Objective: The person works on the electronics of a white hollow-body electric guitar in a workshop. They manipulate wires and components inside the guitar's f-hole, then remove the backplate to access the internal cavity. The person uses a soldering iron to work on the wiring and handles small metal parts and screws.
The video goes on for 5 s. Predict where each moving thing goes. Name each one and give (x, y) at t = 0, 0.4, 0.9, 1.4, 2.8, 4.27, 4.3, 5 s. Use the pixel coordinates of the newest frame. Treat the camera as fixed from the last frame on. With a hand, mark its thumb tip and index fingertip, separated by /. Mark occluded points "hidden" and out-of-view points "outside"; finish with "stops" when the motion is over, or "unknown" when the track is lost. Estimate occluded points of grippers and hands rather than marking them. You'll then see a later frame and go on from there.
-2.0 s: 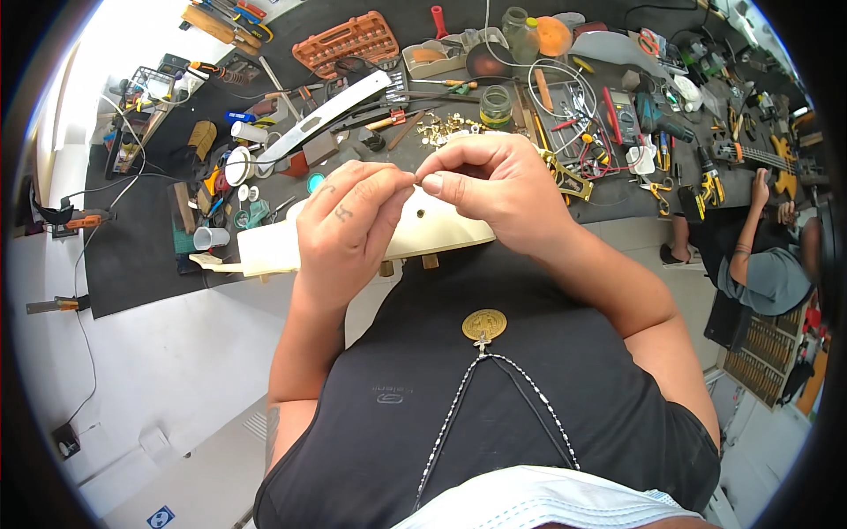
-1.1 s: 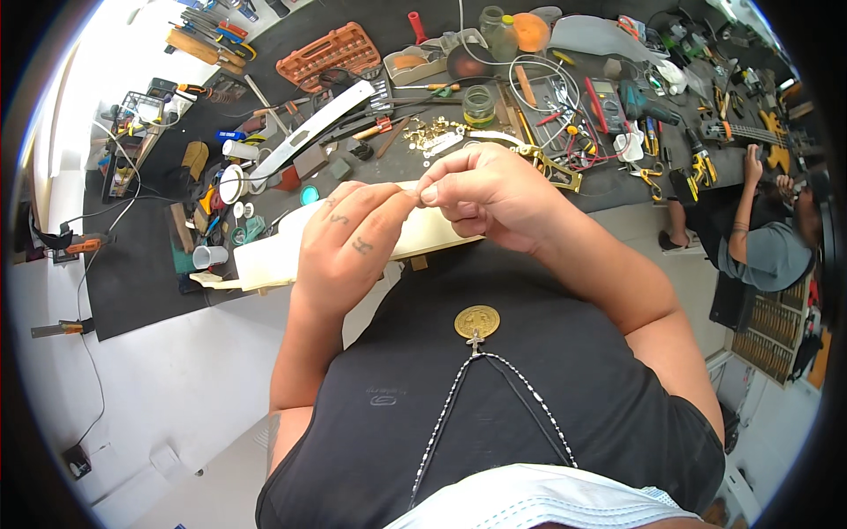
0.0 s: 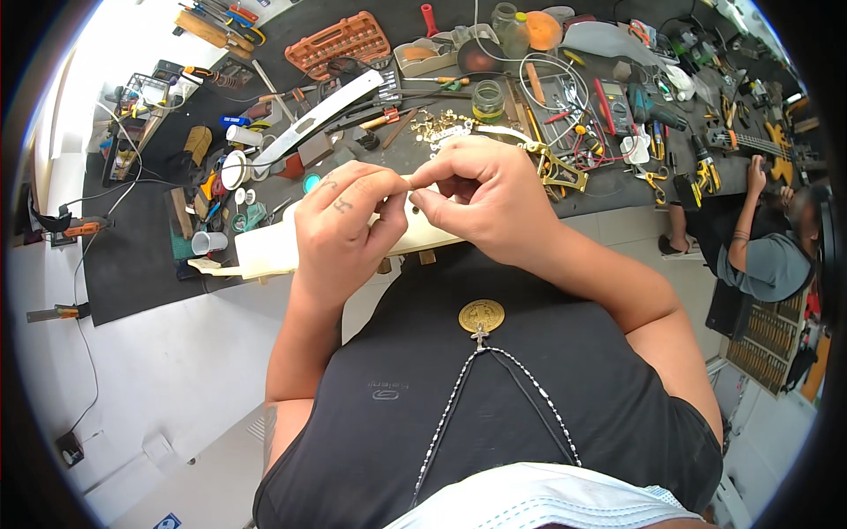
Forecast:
thin metal wire: (409, 186) (401, 185) (455, 180) (440, 194) (422, 195) (466, 196) stops
left hand: (395, 190)/(398, 182) (388, 191)/(390, 184) (348, 189)/(361, 142) (354, 188)/(366, 147) (349, 186)/(362, 145) (223, 226)/(224, 221) (234, 227)/(235, 223) (281, 204)/(276, 197)
right hand: (425, 199)/(419, 191) (416, 196)/(415, 186) (477, 186)/(471, 178) (459, 199)/(454, 193) (444, 199)/(442, 194) (497, 195)/(492, 183) (501, 196)/(497, 183) (517, 199)/(515, 182)

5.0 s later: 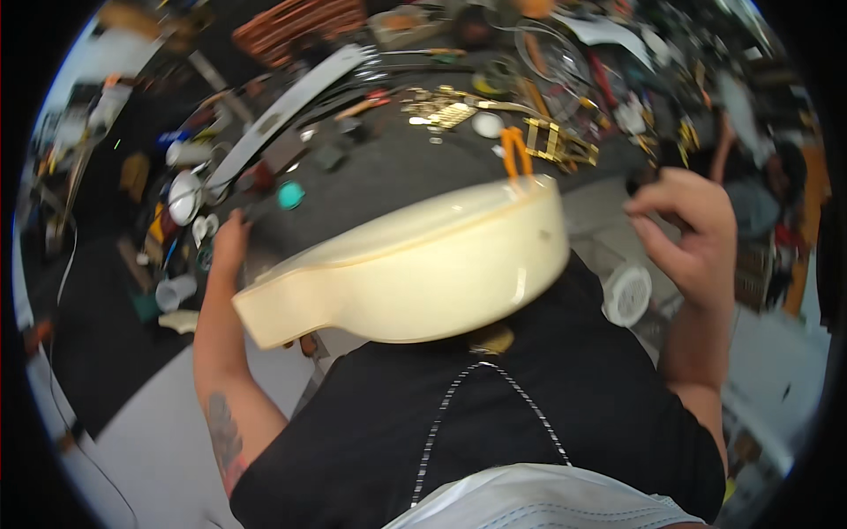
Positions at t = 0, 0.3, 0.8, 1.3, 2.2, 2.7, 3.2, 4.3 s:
thin metal wire: (600, 222) (611, 226) (604, 226) (613, 227) (619, 234) (622, 235) (624, 224) (635, 234)
metal tweezers: hidden (157, 209) (489, 146) (524, 158) (534, 195) (533, 187) (512, 162) (524, 176)
left hand: (248, 225)/(240, 219) (157, 213)/(156, 196) (544, 148)/(540, 135) (558, 193)/(545, 173) (565, 227)/(574, 216) (574, 216)/(562, 213) (561, 174)/(545, 170) (568, 206)/(557, 196)
right hand: (644, 225)/(642, 208) (638, 228)/(637, 217) (634, 219)/(629, 206) (638, 224)/(636, 213) (646, 229)/(646, 220) (646, 229)/(650, 223) (650, 218)/(650, 211) (657, 230)/(661, 224)

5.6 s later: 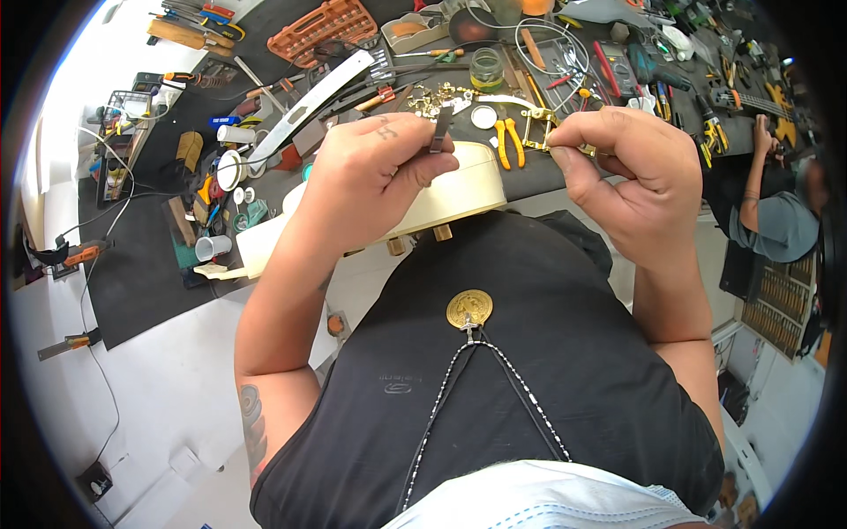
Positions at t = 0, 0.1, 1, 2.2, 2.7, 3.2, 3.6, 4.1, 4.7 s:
thin metal wire: (510, 149) (512, 149) hidden (585, 157) (539, 135) (568, 135) (582, 152) hidden hidden
metal tweezers: (441, 130) (432, 120) (247, 92) (273, 193) stops
left hand: (450, 157)/(429, 151) (448, 155)/(421, 150) (249, 73)/(277, 64) (256, 174)/(254, 171) (420, 207)/(429, 178) (418, 178)/(424, 170) (422, 178)/(422, 175) (409, 172)/(410, 174) (406, 177)/(411, 177)
right hand: (565, 150)/(563, 136) (570, 148)/(562, 134) (596, 145)/(594, 130) (681, 145)/(674, 121) (642, 115)/(641, 105) (677, 125)/(674, 113) (703, 186)/(705, 152) (651, 194)/(650, 193) (636, 149)/(635, 149)

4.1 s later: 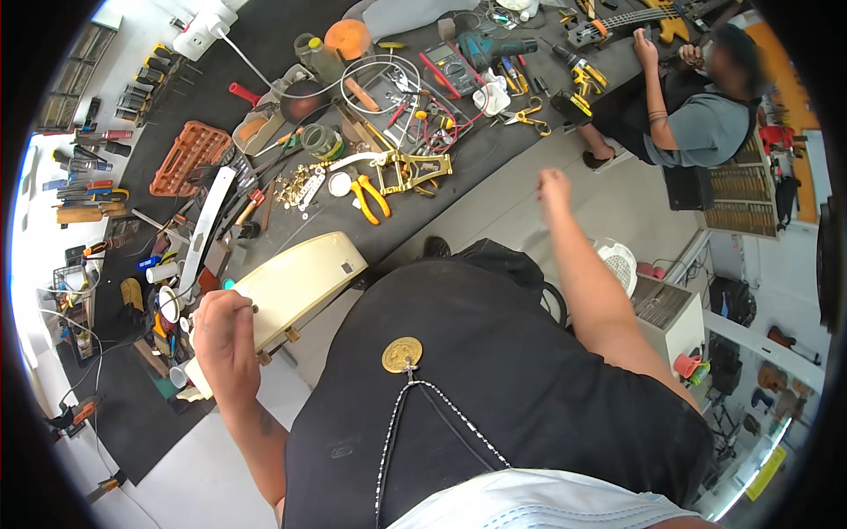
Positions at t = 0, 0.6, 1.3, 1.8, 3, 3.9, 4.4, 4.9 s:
thin metal wire: hidden hidden (296, 230) (283, 223) (311, 237) (269, 273) hidden hidden
left hand: (244, 308)/(245, 308) (243, 313)/(244, 313) (244, 312)/(243, 309) (243, 313)/(240, 310) (251, 318)/(242, 314) (253, 311)/(238, 301) (223, 332)/(194, 307) (185, 396)/(181, 393)
right hand: (539, 171)/(539, 171) (505, 136)/(504, 136) (507, 104)/(483, 105) (499, 106)/(480, 110) (360, 161)/(364, 164) (282, 300)/(268, 282) (294, 261)/(294, 256) (330, 211)/(319, 211)

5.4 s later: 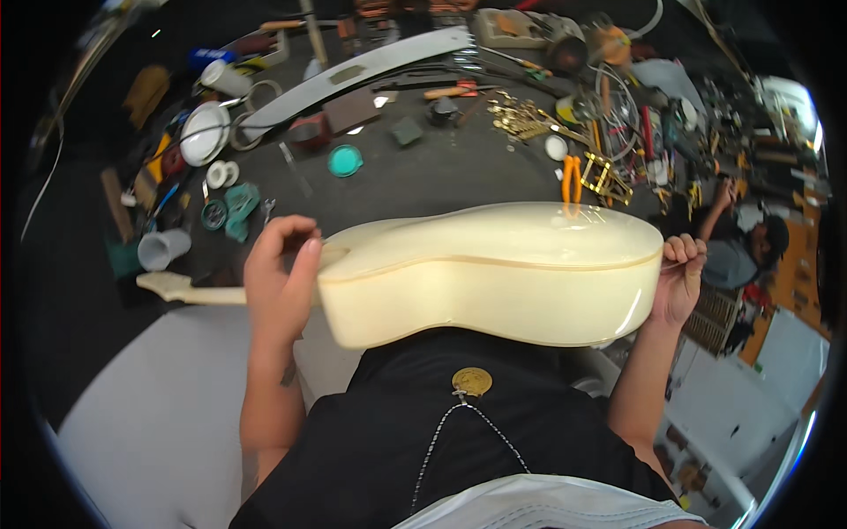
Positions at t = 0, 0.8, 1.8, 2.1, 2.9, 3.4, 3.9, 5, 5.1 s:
gold vibrato tailpiece: (605, 177) hidden (606, 180) (598, 176) (632, 153) (646, 157) stops
left hand: (313, 243)/(310, 229) (675, 264)/(686, 247) (684, 242)/(682, 226) (677, 238)/(679, 225) (689, 239)/(685, 224) (687, 238)/(691, 227) (691, 235)/(695, 226) (687, 236)/(686, 230) (685, 234)/(684, 228)
right hand: (700, 260)/(700, 250) (703, 238)/(702, 224) (597, 206)/(606, 186) (589, 190)/(602, 167) (627, 167)/(644, 150) (583, 156)/(580, 154) (626, 141)/(627, 141) (707, 144)/(705, 136) (714, 153)/(713, 146)

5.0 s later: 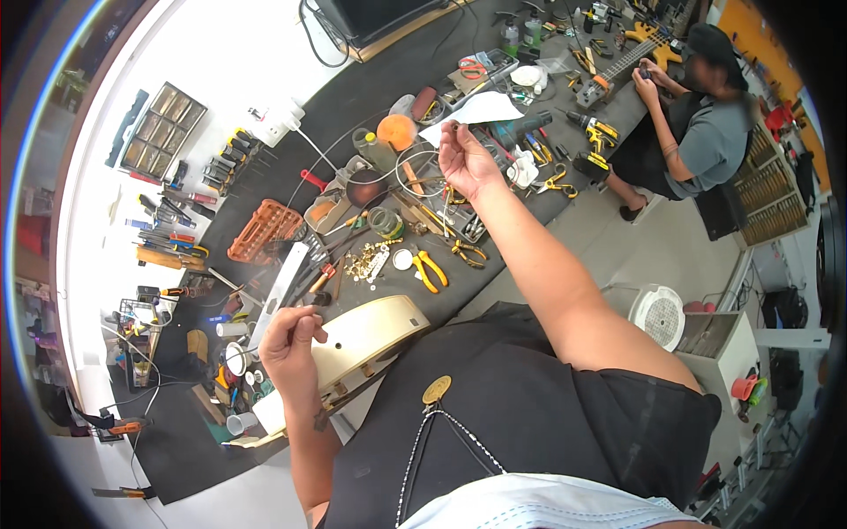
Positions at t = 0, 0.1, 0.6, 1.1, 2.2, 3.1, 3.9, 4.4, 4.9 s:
thin metal wire: hidden hidden hidden hidden hidden hidden (607, 122) (626, 132) (633, 142)
left hand: (310, 314)/(312, 309) (310, 314)/(312, 309) (309, 316)/(311, 310) (308, 317)/(309, 310) (315, 314)/(315, 307) (395, 230)/(394, 204) (553, 128)/(553, 117) (551, 103)/(552, 99) (557, 114)/(558, 110)
right hand: (464, 125)/(454, 124) (471, 124)/(459, 124) (463, 139)/(462, 131) (460, 143)/(464, 136) (413, 136)/(413, 130) (555, 159)/(557, 147) (620, 203)/(625, 196) (657, 190)/(659, 184) (662, 198)/(669, 189)

